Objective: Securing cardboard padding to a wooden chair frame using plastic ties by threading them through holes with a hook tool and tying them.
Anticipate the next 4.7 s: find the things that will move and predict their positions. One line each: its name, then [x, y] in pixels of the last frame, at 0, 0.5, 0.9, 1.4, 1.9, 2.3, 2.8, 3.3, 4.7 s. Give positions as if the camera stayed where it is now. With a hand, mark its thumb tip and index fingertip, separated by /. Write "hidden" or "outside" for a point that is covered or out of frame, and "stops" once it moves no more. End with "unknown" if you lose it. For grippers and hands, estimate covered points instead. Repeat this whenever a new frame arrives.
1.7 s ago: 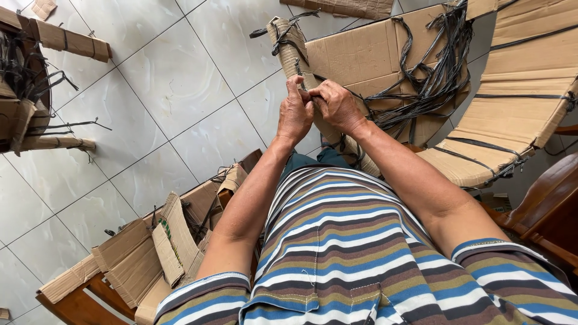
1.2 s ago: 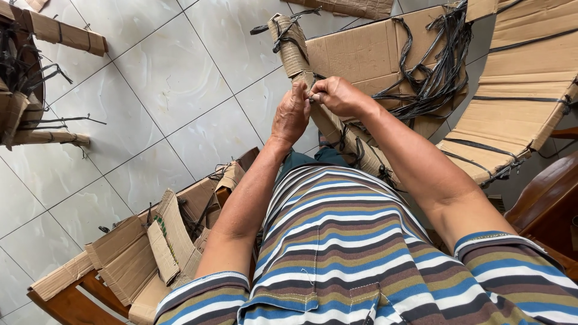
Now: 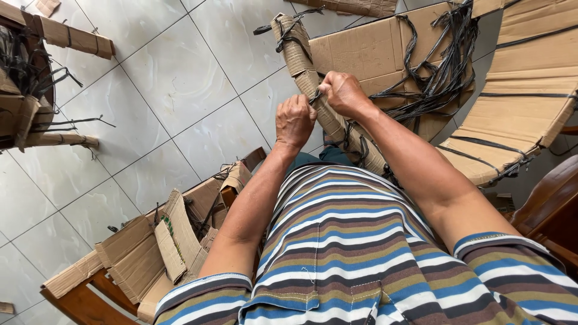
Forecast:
black plastic tie: hidden hidden hidden hidden hidden hidden hidden [386, 132] [484, 30]
left hand: [308, 108]/[304, 108] [291, 161]/[284, 160] [284, 164]/[283, 166] [306, 175]/[305, 174] [304, 194]/[303, 193] [323, 259]/[322, 259] [371, 145]/[341, 154] [361, 149]/[338, 160] [366, 148]/[342, 157]
right hand: [319, 86]/[323, 90] [362, 123]/[360, 122] [359, 134]/[361, 130] [360, 138]/[363, 139] [404, 154]/[399, 144] [414, 160]/[410, 154] [407, 164]/[404, 159] [391, 136]/[384, 138] [489, 33]/[487, 36]

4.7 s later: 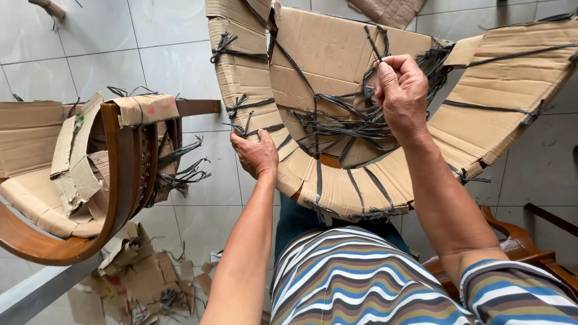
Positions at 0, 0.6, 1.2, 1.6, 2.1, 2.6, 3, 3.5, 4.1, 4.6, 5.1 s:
black plastic tie: [377, 60] [306, 98] [276, 87] [261, 90] [255, 81] [260, 78] [231, 81] [217, 73] [222, 83] stops
left hand: [258, 133]/[234, 131] [238, 134]/[243, 132] [264, 84]/[274, 88] [249, 84]/[255, 84] [197, 67]/[207, 66] [193, 70]/[203, 68] [203, 66]/[212, 73] [214, 68]/[221, 72] [225, 82]/[230, 86] [225, 85]/[230, 93] [221, 75]/[224, 88]
right hand: [380, 64]/[379, 67] [309, 101]/[309, 102] [282, 100]/[284, 105] [282, 99]/[286, 106] [294, 87]/[296, 94] [334, 79]/[336, 92] [249, 81]/[256, 85] [219, 83]/[222, 86] [220, 82]/[227, 88] [217, 85]/[218, 90] [226, 81]/[221, 77]

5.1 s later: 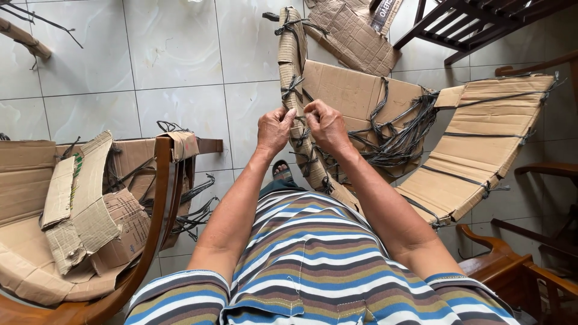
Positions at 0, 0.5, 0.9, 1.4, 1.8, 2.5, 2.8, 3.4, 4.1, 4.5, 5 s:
black plastic tie: [299, 116] [286, 118] [288, 125] [292, 117] [295, 117] [305, 113] [298, 113] [285, 104] [289, 111] [290, 114] [292, 117]
left hand: [294, 110]/[293, 122] [285, 107]/[289, 119] [277, 102]/[276, 98] [295, 124]/[287, 111] [287, 121]/[286, 126] [302, 117]/[302, 113] [300, 117]/[299, 116] [292, 109]/[292, 108] [289, 119]/[282, 99] [286, 121]/[285, 100] [292, 123]/[289, 120]
right hand: [309, 114]/[305, 111] [293, 124]/[289, 123] [294, 123]/[291, 124] [296, 117]/[292, 118] [303, 111]/[300, 114] [317, 109]/[317, 113] [307, 98]/[298, 91] [293, 119]/[293, 113] [294, 115]/[290, 112] [295, 117]/[295, 120] [295, 115]/[294, 118]

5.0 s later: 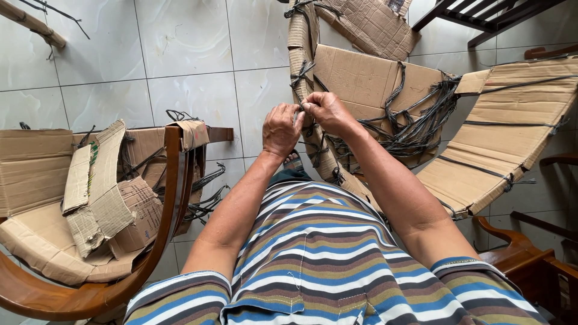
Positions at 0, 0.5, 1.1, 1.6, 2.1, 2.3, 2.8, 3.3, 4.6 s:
black plastic tie: [301, 107] [308, 109] [307, 128] stops
left hand: [301, 114]/[298, 110] [292, 114]/[288, 112] [257, 217]/[252, 218] [293, 259]/[291, 259] [317, 290]/[315, 285] [313, 267]/[307, 262] [334, 280]/[329, 275] [353, 192]/[325, 195] [338, 180]/[317, 186]
right hand: [304, 105]/[303, 108] [322, 103]/[321, 104] [356, 179]/[356, 166] [431, 204]/[439, 203] [426, 211]/[421, 207] [412, 192]/[423, 169] [401, 188]/[411, 163] [412, 220]/[398, 207] [364, 164]/[364, 162]

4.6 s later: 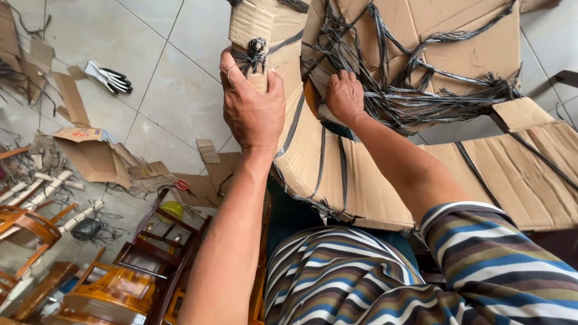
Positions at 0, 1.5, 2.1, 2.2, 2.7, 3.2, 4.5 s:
black plastic tie: [343, 74] [417, 278] [416, 277] [411, 275] [416, 290] [457, 256] [456, 127]
left hand: [266, 74]/[226, 52] [439, 281]/[442, 277] [386, 226]/[394, 224] [370, 213]/[381, 214] [409, 289]/[408, 281] [459, 205]/[458, 206] [416, 128]/[401, 119]
right hand: [332, 86]/[334, 84] [416, 276]/[413, 270] [441, 306]/[429, 307] [443, 310]/[430, 312] [405, 306]/[426, 277] [477, 260]/[469, 254] [453, 137]/[454, 132]

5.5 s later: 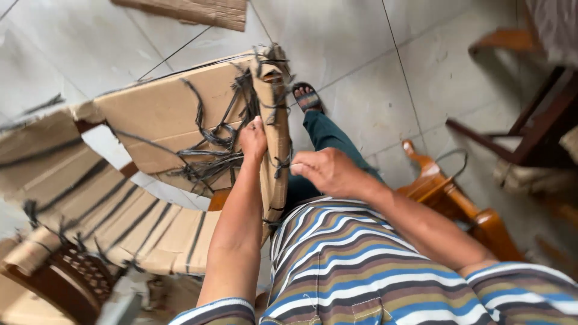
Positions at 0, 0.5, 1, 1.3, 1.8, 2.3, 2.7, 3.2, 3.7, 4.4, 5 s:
black plastic tie: [282, 162] [292, 148] [274, 165] [279, 144] [275, 143] [265, 131] [263, 133] [275, 140] [275, 137] [288, 138] [274, 132]
left hand: [259, 117]/[261, 123] [249, 122]/[259, 128] [252, 162]/[265, 169] [282, 148]/[281, 138] [282, 146]/[283, 147] [261, 128]/[266, 136] [256, 117]/[265, 125] [268, 139]/[269, 134] [276, 143]/[273, 148] [287, 139]/[288, 132] [285, 133]/[283, 131]
right hand: [295, 168]/[294, 173] [284, 149]/[292, 160] [288, 141]/[297, 146] [285, 146]/[291, 149] [275, 140]/[262, 139] [278, 136]/[269, 126] [273, 144]/[266, 142] [282, 137]/[276, 139] [277, 134]/[278, 137] [293, 139]/[296, 142] [277, 134]/[273, 134]

